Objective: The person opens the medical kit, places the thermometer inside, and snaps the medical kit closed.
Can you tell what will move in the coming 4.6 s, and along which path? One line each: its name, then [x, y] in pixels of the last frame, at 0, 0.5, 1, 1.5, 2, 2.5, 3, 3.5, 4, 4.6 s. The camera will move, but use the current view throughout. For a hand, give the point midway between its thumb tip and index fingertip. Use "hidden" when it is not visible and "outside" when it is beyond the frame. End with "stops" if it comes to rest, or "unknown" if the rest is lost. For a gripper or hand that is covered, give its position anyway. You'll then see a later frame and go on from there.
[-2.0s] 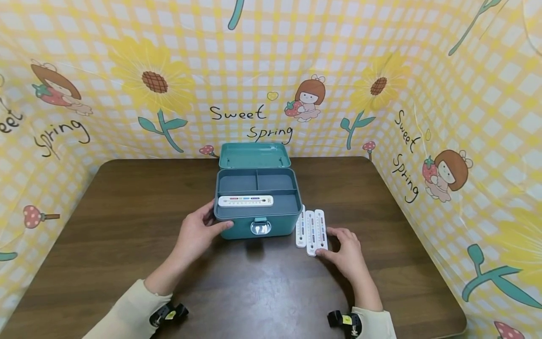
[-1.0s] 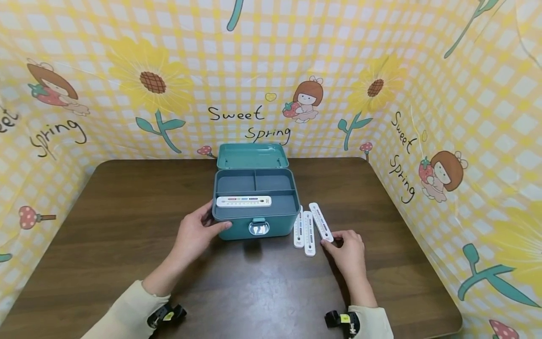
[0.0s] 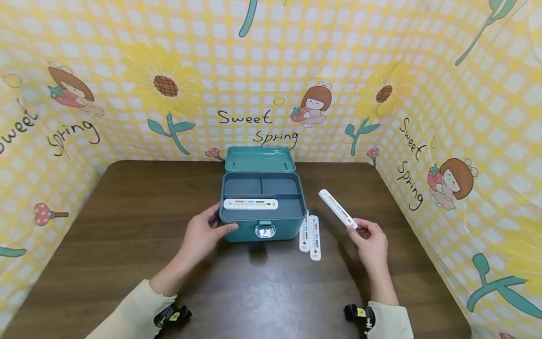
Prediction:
white thermometer case: [338, 209] [340, 198] [336, 191] [324, 194] [310, 201] [302, 208] [297, 208] [289, 209] [278, 211] [269, 212]
right hand: [341, 224] [345, 212] [344, 202] [335, 199] [322, 203] [313, 205] [309, 206] [301, 209] [289, 210] [282, 212]

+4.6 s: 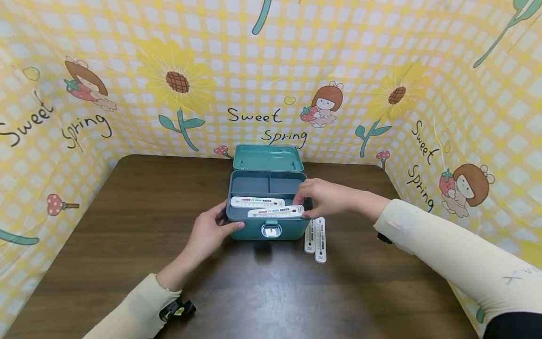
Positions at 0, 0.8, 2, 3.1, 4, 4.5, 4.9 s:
white thermometer case: [276, 212] [266, 212] [258, 213] stops
right hand: [289, 212] [279, 212] [274, 213] [308, 195] [322, 220] [317, 231] [312, 240]

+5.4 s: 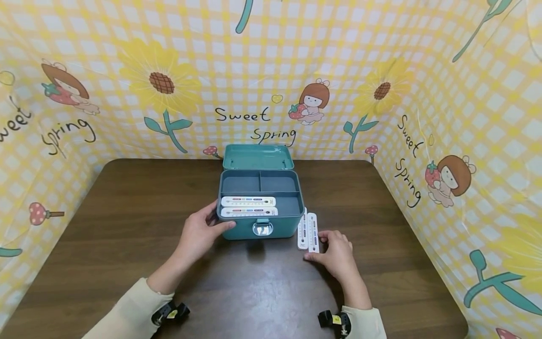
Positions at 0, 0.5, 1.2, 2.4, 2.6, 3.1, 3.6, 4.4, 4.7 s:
white thermometer case: [313, 234] [315, 227] [321, 217] [335, 192] [333, 189] [326, 187] [315, 189] [294, 198] [289, 198]
right hand: [303, 244] [308, 242] [318, 229] [335, 206] [335, 203] [333, 198] [324, 196] [303, 199] [297, 199]

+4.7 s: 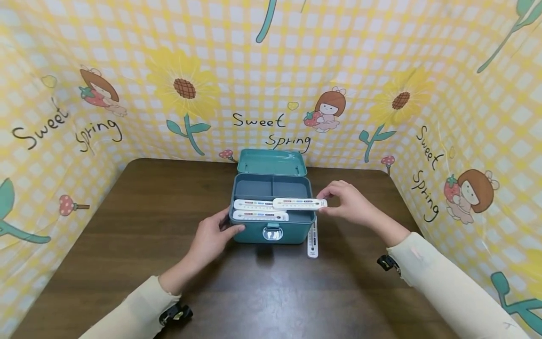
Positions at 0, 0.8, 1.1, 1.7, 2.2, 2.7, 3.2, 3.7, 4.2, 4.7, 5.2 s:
white thermometer case: [300, 203] [286, 202] [279, 202] [269, 203] [265, 204] [263, 204] [260, 203] [265, 202] stops
right hand: [309, 205] [295, 204] [290, 204] [280, 204] [276, 207] [275, 206] [272, 206] [276, 206] [291, 201] [310, 202] [320, 213]

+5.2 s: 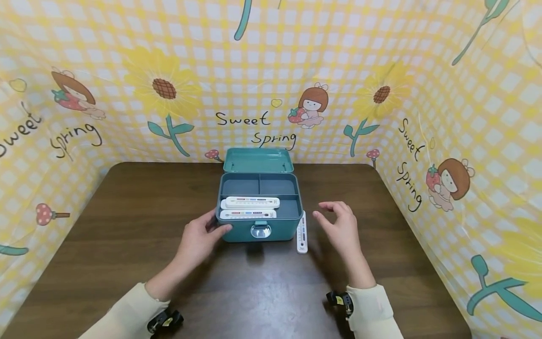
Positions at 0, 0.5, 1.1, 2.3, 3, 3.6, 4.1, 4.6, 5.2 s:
white thermometer case: [302, 233] [302, 233] [303, 233] [308, 225] [317, 216] [328, 206] [335, 199] [340, 192] [324, 193]
right hand: [307, 209] [302, 221] [297, 235] [303, 238] [318, 226] [332, 217] [340, 208] [348, 200] [334, 198]

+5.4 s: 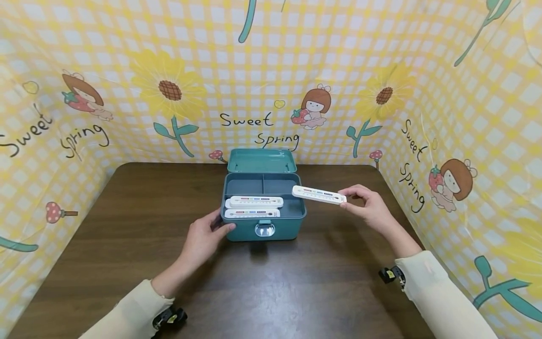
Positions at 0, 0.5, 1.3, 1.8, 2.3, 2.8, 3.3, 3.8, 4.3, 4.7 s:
white thermometer case: [319, 195] [308, 200] [296, 209] [289, 209] [278, 208] [266, 210] [259, 211] [253, 211] stops
right hand: [330, 199] [318, 200] [306, 206] [300, 208] [290, 207] [279, 210] [273, 211] stops

